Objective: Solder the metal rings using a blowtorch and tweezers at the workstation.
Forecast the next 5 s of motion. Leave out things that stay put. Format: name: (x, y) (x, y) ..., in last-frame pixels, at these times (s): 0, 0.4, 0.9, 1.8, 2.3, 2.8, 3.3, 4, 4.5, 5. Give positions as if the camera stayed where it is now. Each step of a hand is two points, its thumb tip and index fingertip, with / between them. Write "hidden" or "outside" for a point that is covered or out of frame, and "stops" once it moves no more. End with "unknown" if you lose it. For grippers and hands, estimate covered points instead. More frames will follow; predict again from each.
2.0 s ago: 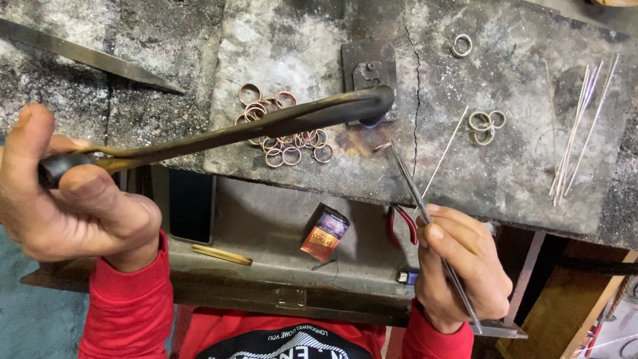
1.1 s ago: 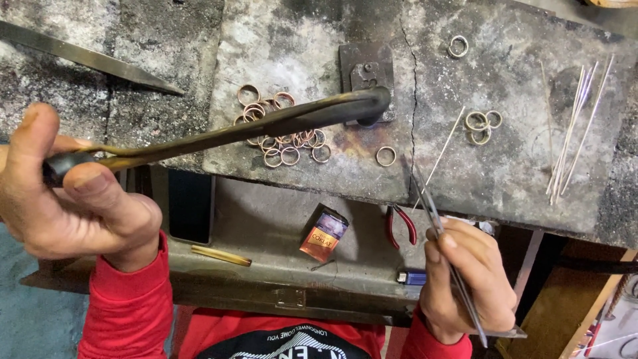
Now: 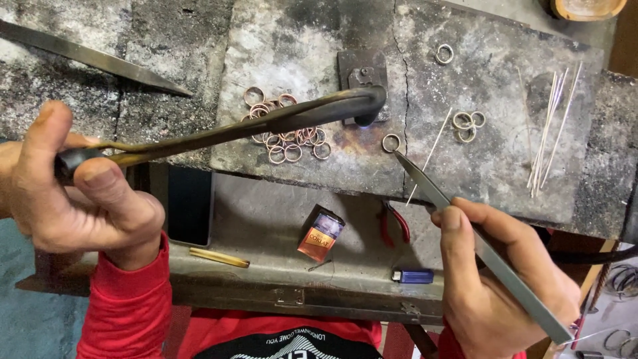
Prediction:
long dark blowtorch: (225, 134) (223, 134) (233, 141) (251, 142) (243, 147) (251, 152) (253, 151) (247, 147) stops
long steel tweezers: (480, 245) (456, 232) (483, 227) (437, 221) (446, 232) (433, 227) (425, 226) (415, 222) stops
small metal ring: (391, 143) (370, 143) (376, 134) stops
left hand: (92, 168)/(61, 113) (84, 168)/(56, 112) (105, 170)/(74, 114) (131, 172)/(104, 134) (125, 167)/(97, 128) (128, 174)/(92, 122) (132, 176)/(90, 120) (124, 173)/(87, 119) (124, 173)/(91, 121) (112, 182)/(67, 113)
right hand: (457, 200)/(464, 199) (414, 203)/(422, 194) (455, 217)/(466, 204) (428, 215)/(440, 211) (436, 224)/(451, 223) (425, 223)/(440, 221) (414, 220)/(423, 219) (403, 221)/(410, 218) stops

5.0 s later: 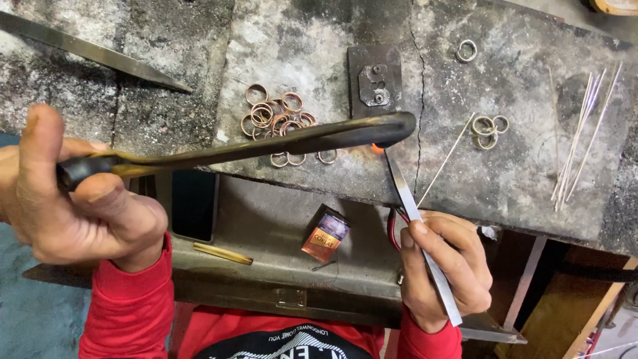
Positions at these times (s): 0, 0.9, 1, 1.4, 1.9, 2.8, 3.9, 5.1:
long dark blowtorch: (239, 151) (244, 155) (241, 153) (239, 151) (242, 154) (210, 112) (192, 89) (185, 122)
long steel tweezers: (421, 234) (424, 235) (422, 234) (416, 233) (425, 234) (444, 235) (396, 219) (486, 198)
small metal ring: (379, 143) (379, 143) (379, 143) (379, 143) (379, 143) (379, 143) (316, 116) (313, 112)
left hand: (89, 188)/(42, 113) (98, 192)/(48, 114) (95, 192)/(44, 113) (91, 190)/(40, 113) (94, 192)/(38, 113) (65, 173)/(10, 102) (41, 166)/outside (44, 181)/(15, 139)
right hand: (407, 230)/(415, 228) (412, 230)/(423, 228) (410, 229)/(420, 227) (403, 229)/(412, 227) (415, 231)/(425, 226) (438, 230)/(448, 216) (378, 207)/(386, 199) (473, 175)/(483, 164)

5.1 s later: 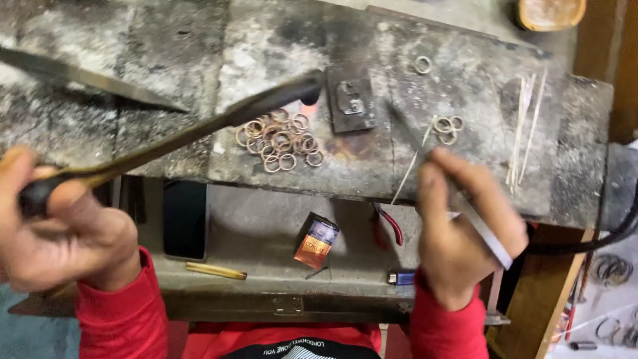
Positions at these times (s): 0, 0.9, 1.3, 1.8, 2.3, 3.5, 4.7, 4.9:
long dark blowtorch: (184, 137) (244, 155) (249, 155) (240, 154) (252, 159) (247, 160) (233, 153) (247, 158)
long steel tweezers: (448, 182) (465, 202) (447, 204) (445, 213) (432, 211) (426, 223) (409, 221) (411, 222)
small metal ring: (423, 65) (366, 143) (358, 139) stops
left hand: (64, 191)/(31, 158) (139, 196)/(113, 154) (151, 198)/(118, 148) (117, 202)/(90, 147) (119, 203)/(96, 149) (115, 209)/(96, 152) (116, 202)/(93, 150) (124, 205)/(103, 153)
right hand: (436, 165)/(442, 154) (433, 186)/(444, 180) (416, 188)/(425, 182) (439, 210)/(450, 203) (421, 201)/(430, 195) (422, 225)/(430, 220) (402, 219)/(411, 218) (404, 219)/(410, 218)

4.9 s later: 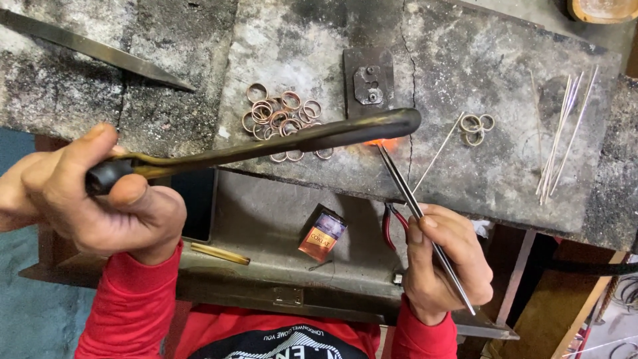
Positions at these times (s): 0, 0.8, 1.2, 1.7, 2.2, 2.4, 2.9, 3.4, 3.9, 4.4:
long dark blowtorch: (254, 149) (230, 138) (234, 154) (234, 155) (236, 154) (240, 150) (258, 156) (261, 157) (248, 161) (240, 155)
left hand: (119, 192)/(103, 134) (109, 186)/(74, 125) (97, 195)/(75, 135) (94, 194)/(70, 136) (106, 193)/(78, 133) (112, 193)/(85, 137) (166, 189)/(126, 136) (153, 195)/(120, 140) (112, 197)/(93, 140) (107, 192)/(86, 138)

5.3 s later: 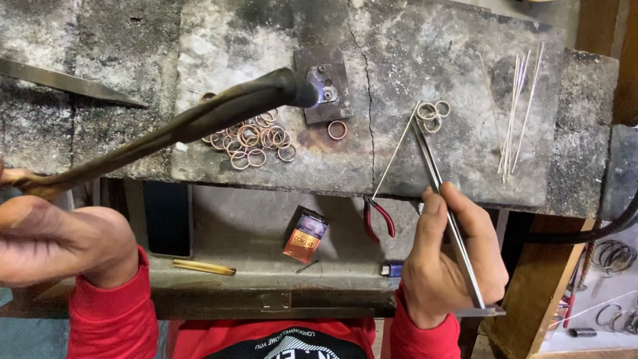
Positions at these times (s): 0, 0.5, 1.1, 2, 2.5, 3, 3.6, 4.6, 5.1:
long dark blowtorch: (192, 160) (192, 159) (205, 155) (206, 157) (203, 164) (201, 163) (142, 132) (195, 156) (165, 145)
long steel tweezers: (447, 211) (432, 208) (428, 203) (426, 199) (463, 199) (459, 195) (393, 227) (421, 210) (417, 207)
thin silver solder wire: (395, 153) (360, 188) (361, 194) (356, 189) (395, 166) (395, 155) (390, 147) stops
right hand: (444, 198)/(450, 189) (435, 204)/(438, 203) (427, 197)/(431, 196) (428, 193)/(430, 190) (464, 191)/(470, 190) (458, 185)/(466, 185) (378, 213)/(391, 208) (413, 203)/(429, 198) (410, 196)/(424, 192)

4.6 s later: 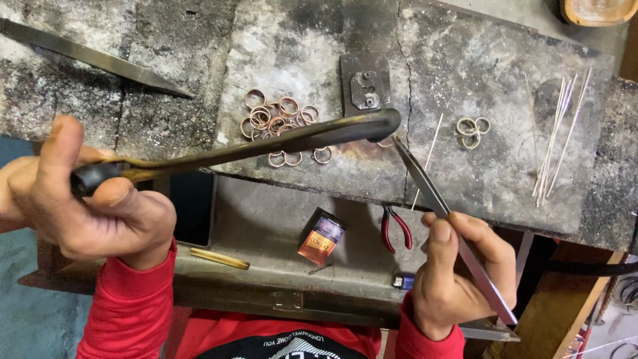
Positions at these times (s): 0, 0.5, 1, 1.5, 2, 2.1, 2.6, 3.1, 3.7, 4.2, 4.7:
long dark blowtorch: (239, 152) (211, 138) (237, 156) (206, 149) (242, 161) (246, 161) (250, 158) (252, 160) (230, 147) (210, 133) (222, 150)
long steel tweezers: (453, 228) (448, 225) (455, 238) (458, 225) (459, 227) (460, 226) (460, 224) (460, 222) (502, 207) (435, 237) (423, 241)
small metal ring: (385, 138) (385, 136) (371, 143) stops
thin silver solder wire: (428, 161) (428, 161) (428, 161) (426, 166) (394, 198) (397, 201) (396, 199) (396, 199) (447, 153) stops
left hand: (108, 193)/(65, 122) (78, 194)/(36, 128) (103, 195)/(64, 124) (67, 202)/(38, 135) (114, 205)/(56, 130) (122, 200)/(66, 127) (123, 196)/(63, 121) (124, 196)/(70, 122) (105, 195)/(47, 122) (72, 194)/(24, 123) (81, 189)/(40, 119)
right hand: (444, 221)/(461, 218) (443, 213)/(458, 211) (448, 231)/(467, 225) (458, 214)/(467, 208) (458, 222)/(462, 223) (458, 220)/(462, 222) (459, 218)/(462, 220) (459, 215)/(461, 217) (497, 196)/(510, 198) (428, 227)/(435, 224) (418, 236)/(426, 229)

